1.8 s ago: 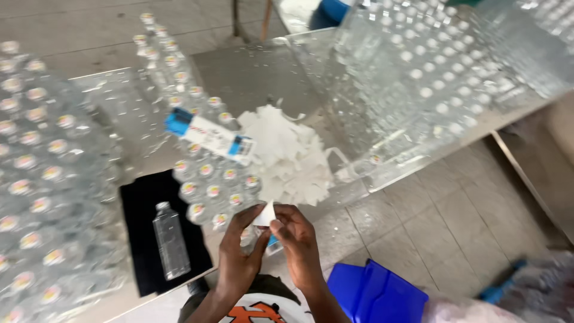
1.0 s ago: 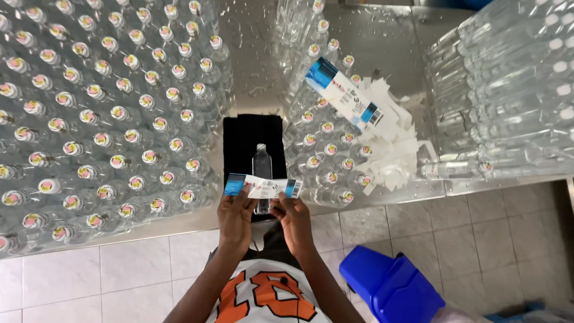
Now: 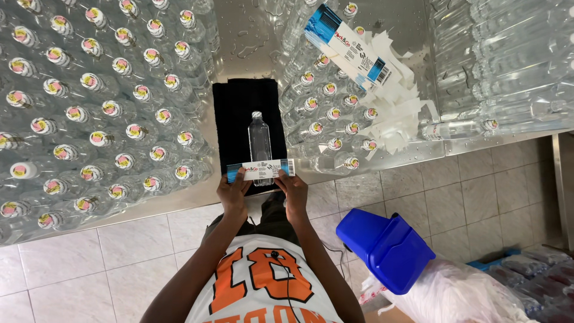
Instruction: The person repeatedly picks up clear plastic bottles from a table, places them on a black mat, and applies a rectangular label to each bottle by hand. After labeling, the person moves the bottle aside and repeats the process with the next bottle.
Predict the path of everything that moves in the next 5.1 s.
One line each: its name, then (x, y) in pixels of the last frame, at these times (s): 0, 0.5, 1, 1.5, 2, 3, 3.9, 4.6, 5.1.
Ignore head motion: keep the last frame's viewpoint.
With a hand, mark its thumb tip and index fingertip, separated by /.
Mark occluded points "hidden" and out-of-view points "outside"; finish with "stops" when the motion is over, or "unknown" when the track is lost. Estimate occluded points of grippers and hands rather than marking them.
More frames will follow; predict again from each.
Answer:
clear plastic bottle: (260, 148) (260, 148) (260, 148) (259, 149) (254, 148) (293, 173) (243, 124) (207, 18) (207, 18)
blue and white label: (261, 170) (261, 169) (258, 170) (256, 169) (246, 165) (268, 177) (231, 134) hidden hidden
left hand: (241, 169)/(237, 174) (241, 169)/(237, 174) (243, 169)/(238, 174) (244, 166)/(240, 171) (241, 160)/(237, 163) (266, 187)/(257, 162) (261, 193)/(233, 167) (235, 158)/(236, 135) (328, 175)/(331, 133)
right hand: (281, 171)/(279, 177) (281, 171)/(279, 176) (275, 173)/(275, 180) (277, 173)/(277, 161) (244, 155)/(261, 150) (269, 196)/(275, 164) (233, 142)/(242, 121) (237, 140)/(236, 122) (336, 160)/(296, 147)

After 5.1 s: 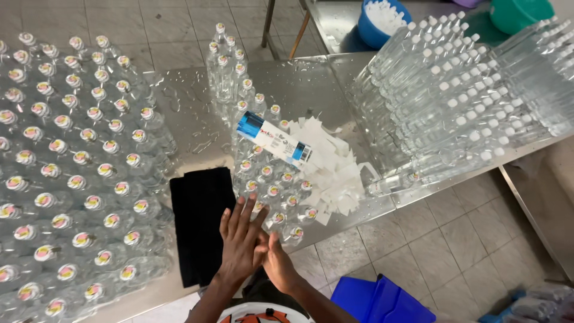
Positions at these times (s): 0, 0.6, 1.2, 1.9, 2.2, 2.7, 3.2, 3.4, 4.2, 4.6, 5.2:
clear plastic bottle: (257, 211) (257, 211) (247, 214) (215, 237) stops
blue and white label: hidden hidden (268, 134) (264, 165) (247, 218) (220, 239) (210, 256) (200, 248) (207, 239) (262, 251) (346, 229)
left hand: (267, 247)/(266, 207) (252, 226)/(238, 201) (255, 220)/(238, 204) (221, 218)/(205, 219) (226, 218)/(199, 213) (196, 226)/(199, 221) (193, 249)/(199, 244) (191, 250)/(199, 244) (180, 237)/(183, 232) (257, 242)/(261, 226) (341, 247)/(339, 224)
right hand: (273, 232)/(240, 225) (278, 155)/(280, 142) (277, 146)/(277, 143) (283, 177)/(281, 170) (259, 227)/(262, 215) (237, 249)/(239, 235) (198, 258)/(201, 240) (198, 257)/(202, 238) (248, 258)/(246, 255) (282, 253)/(281, 242) (358, 239)/(355, 231)

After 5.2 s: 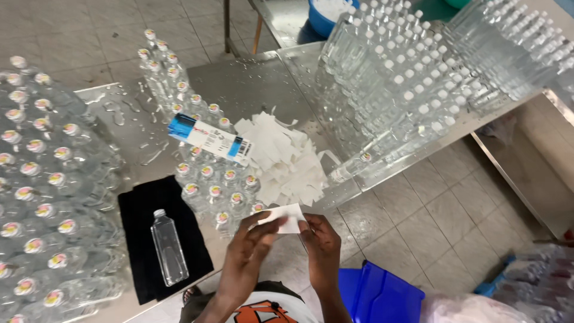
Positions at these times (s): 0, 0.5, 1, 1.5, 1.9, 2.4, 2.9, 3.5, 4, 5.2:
blue and white label: (282, 219) (309, 223) (352, 205) (332, 209) (198, 214) (154, 243) (175, 261) stops
left hand: (269, 237)/(271, 214) (305, 212)/(310, 207) (264, 142)/(268, 139) (289, 177)/(289, 167) (216, 239)/(207, 220) (140, 260)/(137, 264) (162, 270)/(161, 278) stops
right hand: (300, 227)/(298, 219) (315, 222)/(311, 217) (375, 227)/(374, 224) (347, 215)/(345, 210) (218, 240)/(212, 219) (181, 265)/(178, 260) (198, 251)/(201, 255) stops

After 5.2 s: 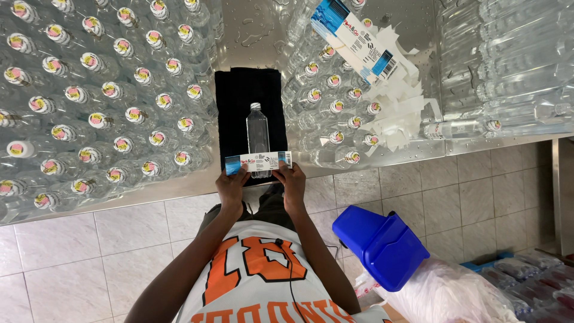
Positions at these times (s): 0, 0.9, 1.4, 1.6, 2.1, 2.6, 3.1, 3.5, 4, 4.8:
clear plastic bottle: (258, 140) (252, 139) (254, 140) (256, 141) (280, 141) (299, 172) (254, 61) outside outside outside
blue and white label: (258, 162) (249, 158) (247, 156) (246, 156) (254, 149) (269, 169) (238, 68) hidden hidden hidden
left hand: (246, 163)/(242, 166) (242, 163)/(240, 164) (243, 159)/(240, 165) (243, 161)/(230, 156) (268, 173)/(244, 152) (275, 172)/(264, 151) (252, 189)/(236, 161) (241, 200)/(236, 179) (249, 192)/(251, 178) (294, 128)/(287, 97)
right hand: (282, 160)/(280, 165) (269, 164)/(268, 156) (252, 144)/(264, 141) (250, 144)/(258, 142) (259, 162)/(270, 140) (270, 191)/(279, 153) (239, 69)/(260, 49) (228, 1)/outside outside (337, 58)/(353, 8)

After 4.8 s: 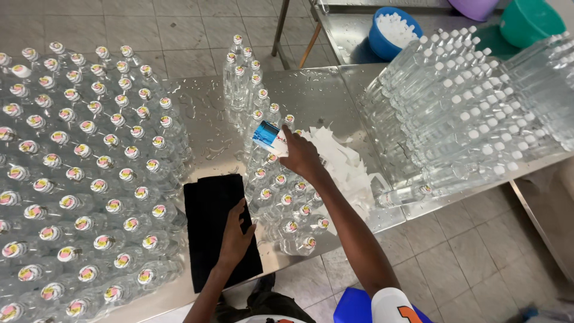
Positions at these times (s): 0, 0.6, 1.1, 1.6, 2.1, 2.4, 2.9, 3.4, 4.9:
clear plastic bottle: (287, 230) (287, 230) (287, 230) (287, 230) (287, 230) (287, 230) (287, 230) (257, 237) (215, 236)
blue and white label: hidden hidden hidden hidden (269, 110) (273, 142) (208, 267) (199, 283) (250, 254)
stack of printed labels: (283, 144) (271, 104) (270, 106) (272, 108) (275, 114) stops
left hand: (253, 224)/(242, 199) (256, 220)/(240, 197) (260, 216)/(245, 190) (265, 208)/(249, 191) (255, 223)/(242, 204) (237, 235)/(235, 221) (203, 261)/(213, 253) (190, 281)/(203, 274) (233, 256)/(240, 252)
right hand: (279, 161)/(284, 125) (271, 123)/(268, 89) (268, 121)/(267, 92) (272, 122)/(272, 99) (278, 112)/(277, 99) (279, 142)/(280, 149) (273, 239)/(276, 225) (254, 233)/(256, 225) (242, 261)/(242, 243)

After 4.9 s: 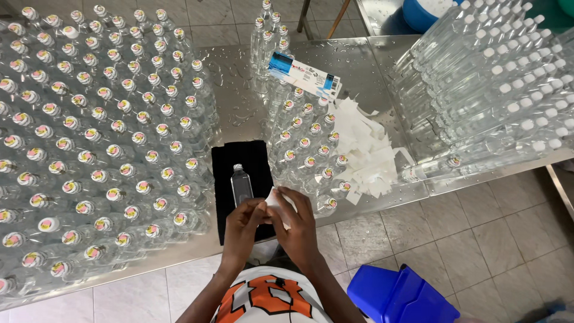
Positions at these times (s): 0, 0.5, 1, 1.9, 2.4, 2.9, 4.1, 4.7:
blue and white label: (279, 205) (294, 210) (316, 198) (337, 193) (395, 212) (434, 219) (440, 195) (278, 173)
white backing paper strip: hidden hidden hidden hidden hidden (388, 175) (396, 161) hidden
left hand: (263, 206)/(269, 204) (284, 203)/(290, 202) (287, 195)/(290, 193) (327, 211)/(319, 192) (393, 205)/(396, 202) (347, 122)/(353, 120) (410, 180)/(408, 177) (271, 187)/(270, 184)
right hand: (272, 209)/(273, 192) (292, 206)/(289, 195) (340, 201)/(342, 197) (358, 195)/(353, 191) (399, 217)/(396, 210) (460, 238)/(457, 233) (458, 206)/(453, 200) (332, 209)/(320, 210)

